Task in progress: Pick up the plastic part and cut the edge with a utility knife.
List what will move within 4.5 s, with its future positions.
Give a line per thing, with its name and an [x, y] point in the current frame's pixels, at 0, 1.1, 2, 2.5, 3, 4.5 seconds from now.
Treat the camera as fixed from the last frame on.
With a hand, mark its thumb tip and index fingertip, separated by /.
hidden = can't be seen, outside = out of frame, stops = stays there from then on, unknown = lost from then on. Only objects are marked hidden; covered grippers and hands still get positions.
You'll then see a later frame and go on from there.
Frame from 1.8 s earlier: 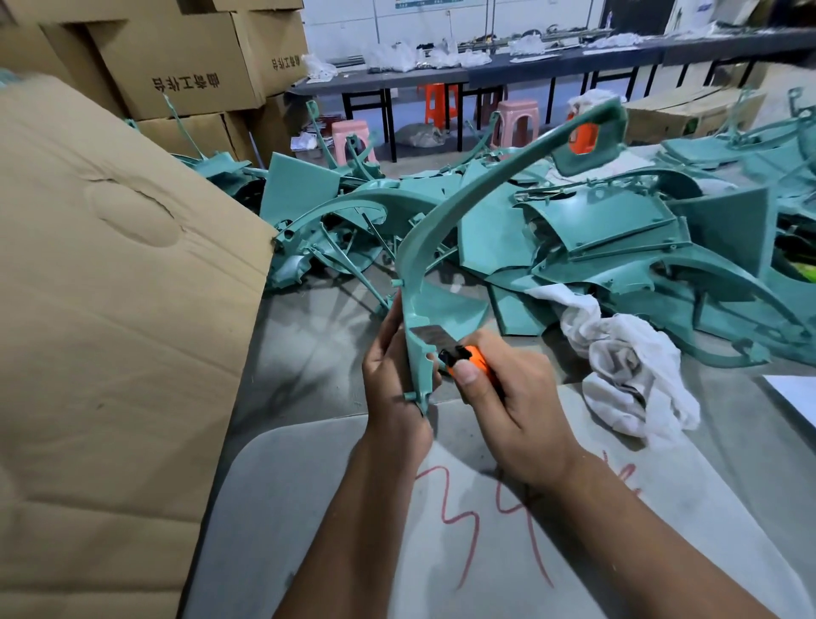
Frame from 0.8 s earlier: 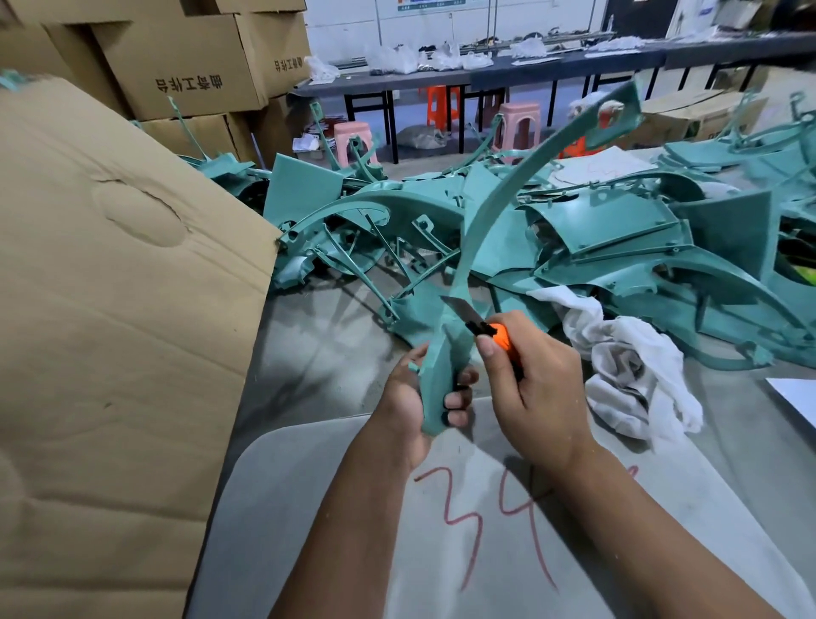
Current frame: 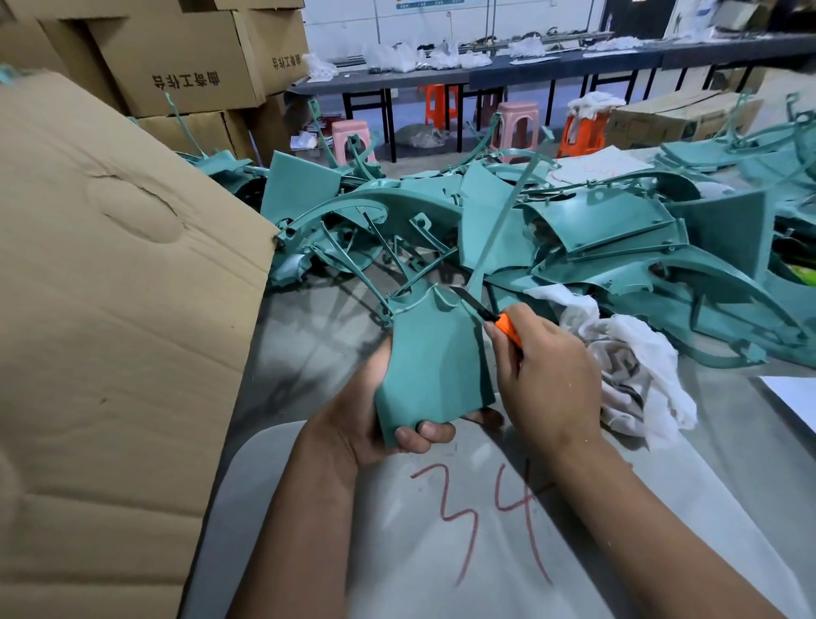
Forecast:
teal plastic part with curved arm: [436, 357] [443, 384] [440, 380] [439, 382] [441, 382] [428, 416]
orange utility knife: [507, 327] [502, 342] [497, 357] [496, 352] [497, 354] [535, 332]
left hand: [418, 320]/[486, 364] [422, 390]/[440, 379] [421, 386]/[424, 372] [422, 385]/[424, 372] [425, 386]/[431, 375] [404, 415]/[434, 402]
right hand: [494, 321]/[510, 341] [505, 346]/[500, 342] [487, 358]/[483, 351] [491, 352]/[488, 349] [492, 353]/[492, 355] [528, 329]/[528, 322]

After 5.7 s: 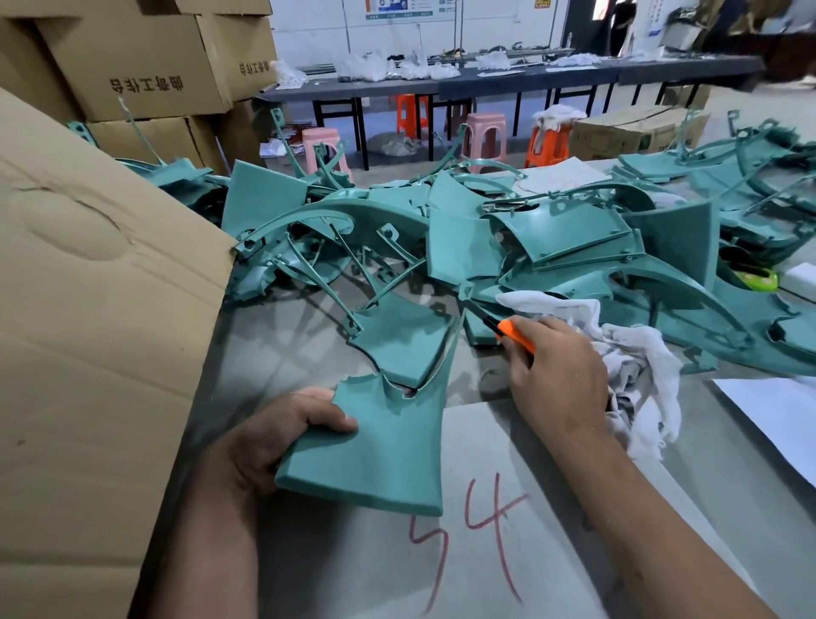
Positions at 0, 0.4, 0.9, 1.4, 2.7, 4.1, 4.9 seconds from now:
teal plastic part with curved arm: [380, 440] [378, 444] [374, 452] [375, 447] [362, 317] [364, 369] [322, 374]
orange utility knife: [515, 334] [510, 339] [516, 339] [519, 324] [539, 343] [525, 320] [504, 339]
left hand: [354, 436]/[373, 436] [353, 439]/[374, 438] [349, 446]/[373, 440] [347, 458]/[365, 444] [337, 357]/[319, 362] [330, 395]/[324, 385] [268, 391]/[278, 379]
right hand: [510, 331]/[508, 320] [505, 337]/[502, 326] [510, 337]/[507, 325] [521, 321]/[515, 305] [557, 283]/[511, 307] [520, 320]/[530, 323] [516, 350]/[501, 313]

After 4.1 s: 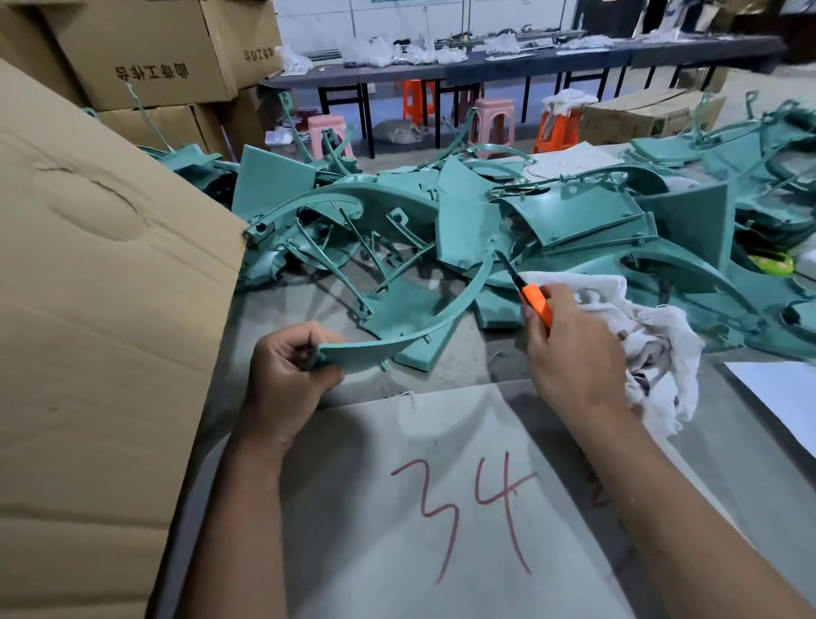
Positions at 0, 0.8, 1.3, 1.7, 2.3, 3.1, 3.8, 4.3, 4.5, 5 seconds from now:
teal plastic part with curved arm: [376, 350] [334, 356] [334, 357] [335, 357] [335, 349] [308, 361] [342, 348] [343, 348] [348, 346] [349, 345]
orange utility knife: [535, 303] [514, 322] [502, 326] [463, 327] [507, 324] [500, 334] [440, 327] [523, 322] [506, 325] [449, 335]
left hand: [343, 375]/[337, 365] [281, 371]/[291, 361] [281, 374]/[293, 355] [282, 374]/[290, 357] [283, 369]/[294, 347] [255, 374]/[266, 345] [294, 370]/[303, 344] [295, 368]/[300, 347] stops
right hand: [531, 302]/[540, 306] [526, 333]/[511, 297] [522, 342]/[505, 329] [475, 335]/[458, 316] [508, 325]/[500, 295] [517, 346]/[497, 324] [452, 335]/[441, 305] [532, 329]/[518, 313] [519, 334]/[501, 317] [462, 341]/[442, 316]

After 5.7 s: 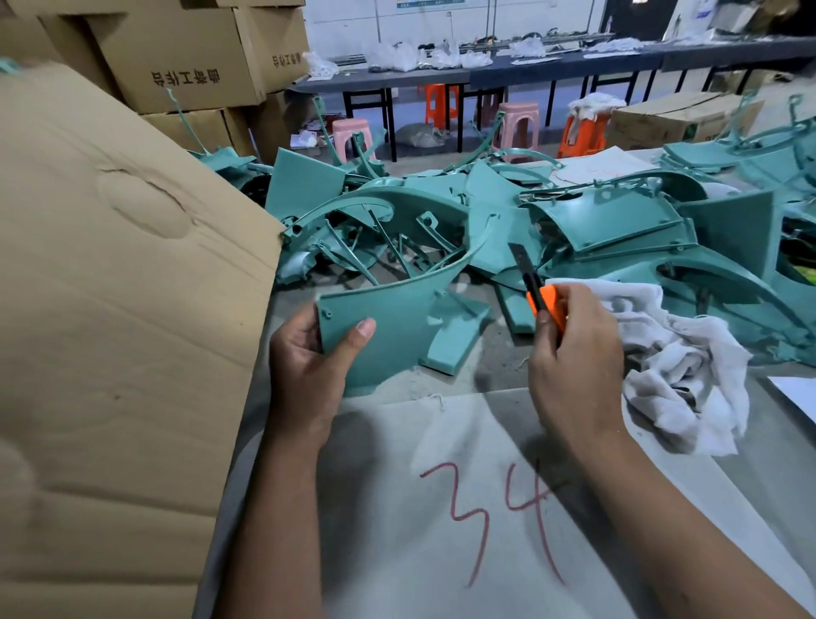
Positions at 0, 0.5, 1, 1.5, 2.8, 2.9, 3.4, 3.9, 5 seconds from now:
teal plastic part with curved arm: [389, 319] [418, 334] [419, 322] [439, 322] [429, 305] [435, 309] [430, 314] [415, 299] [405, 267]
orange utility knife: [546, 304] [530, 306] [477, 325] [514, 312] [429, 360] [430, 362] [504, 318] [532, 313] [504, 333]
left hand: [367, 326]/[363, 309] [409, 346]/[395, 344] [412, 334]/[397, 336] [434, 333]/[421, 329] [426, 330]/[410, 327] [429, 333]/[410, 335] [427, 328]/[410, 328] [397, 314]/[365, 290] [385, 299]/[370, 295]
right hand: [547, 314]/[545, 302] [524, 314]/[523, 297] [476, 329]/[470, 318] [510, 322]/[507, 301] [435, 367]/[418, 340] [434, 366]/[419, 341] [499, 323]/[492, 302] [488, 317]/[509, 328] [493, 328]/[513, 359]

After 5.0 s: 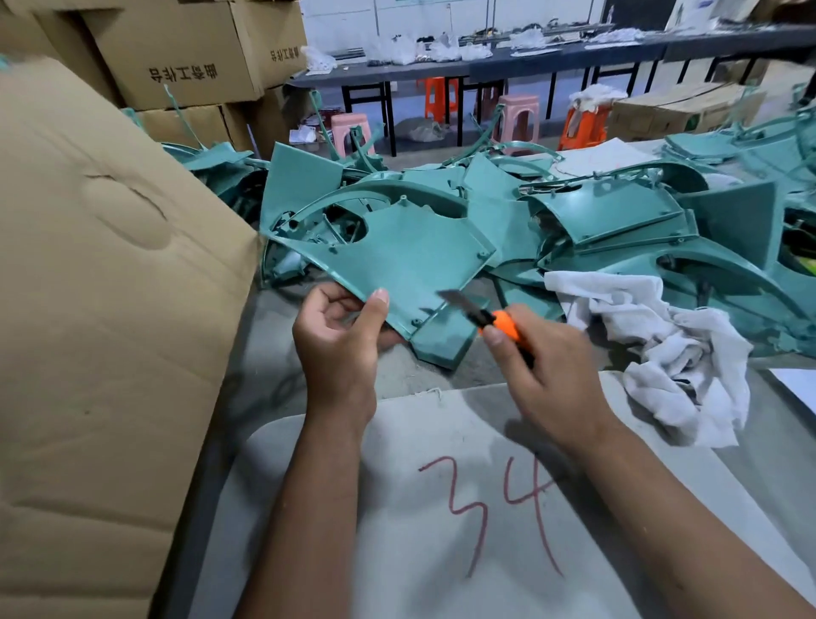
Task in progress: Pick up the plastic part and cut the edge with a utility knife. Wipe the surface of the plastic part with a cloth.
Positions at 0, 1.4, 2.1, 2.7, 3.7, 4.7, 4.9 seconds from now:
teal plastic part with curved arm: [402, 262] [402, 302] [373, 323] [366, 330] [418, 315] [440, 321] [448, 324]
orange utility knife: [502, 327] [539, 307] [530, 314] [523, 334] [503, 380] stops
white cloth: [667, 347] [667, 347] [667, 347] [667, 347] [605, 318] [637, 351] [628, 337]
left hand: [383, 293]/[367, 290] [367, 327]/[364, 312] [321, 326]/[329, 309] [324, 326]/[338, 324] [398, 332]/[392, 319] [416, 327]/[418, 297] [445, 343]/[440, 310]
right hand: [490, 322]/[511, 353] [527, 301]/[540, 334] [512, 309]/[530, 339] [502, 327]/[527, 335] [592, 331]/[622, 297] [498, 306]/[516, 347] [508, 316]/[498, 328]

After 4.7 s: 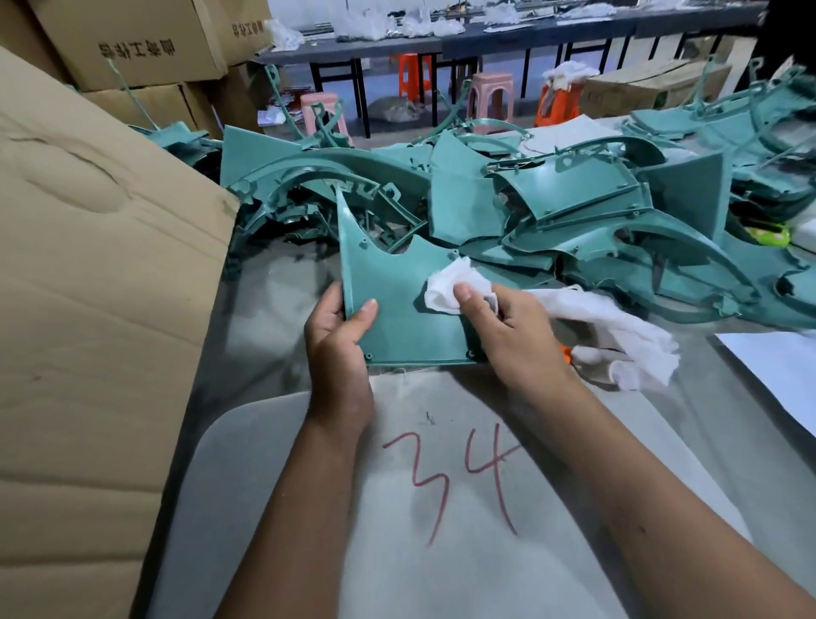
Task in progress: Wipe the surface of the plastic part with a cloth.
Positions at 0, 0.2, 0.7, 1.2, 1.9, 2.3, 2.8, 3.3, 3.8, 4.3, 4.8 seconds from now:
teal plastic part with curved arm: [402, 300] [410, 303] [425, 326] [418, 352] [386, 306] [382, 309] [391, 275] [443, 283] [421, 256] [473, 274] [485, 268]
white cloth: [580, 319] [573, 306] [538, 280] [539, 291] [556, 290] [536, 293] [536, 295] [562, 282] [546, 290] [576, 291] [567, 285]
left hand: [377, 307]/[379, 277] [406, 322]/[402, 289] [400, 366]/[399, 324] [405, 332]/[406, 316] [353, 285]/[361, 282] [356, 288]/[358, 280] [350, 275]/[361, 265] [421, 318]/[410, 283] [403, 296]/[392, 267] [382, 277]/[447, 295] [464, 379]/[478, 329]
right hand: [457, 283]/[477, 323] [469, 293]/[459, 305] [504, 290]/[474, 256] [458, 315]/[452, 280] [489, 287]/[474, 271] [454, 292]/[458, 274] [495, 269]/[466, 277] [519, 262]/[505, 286] [463, 295]/[456, 282] [518, 253]/[500, 300] [516, 275]/[502, 278]

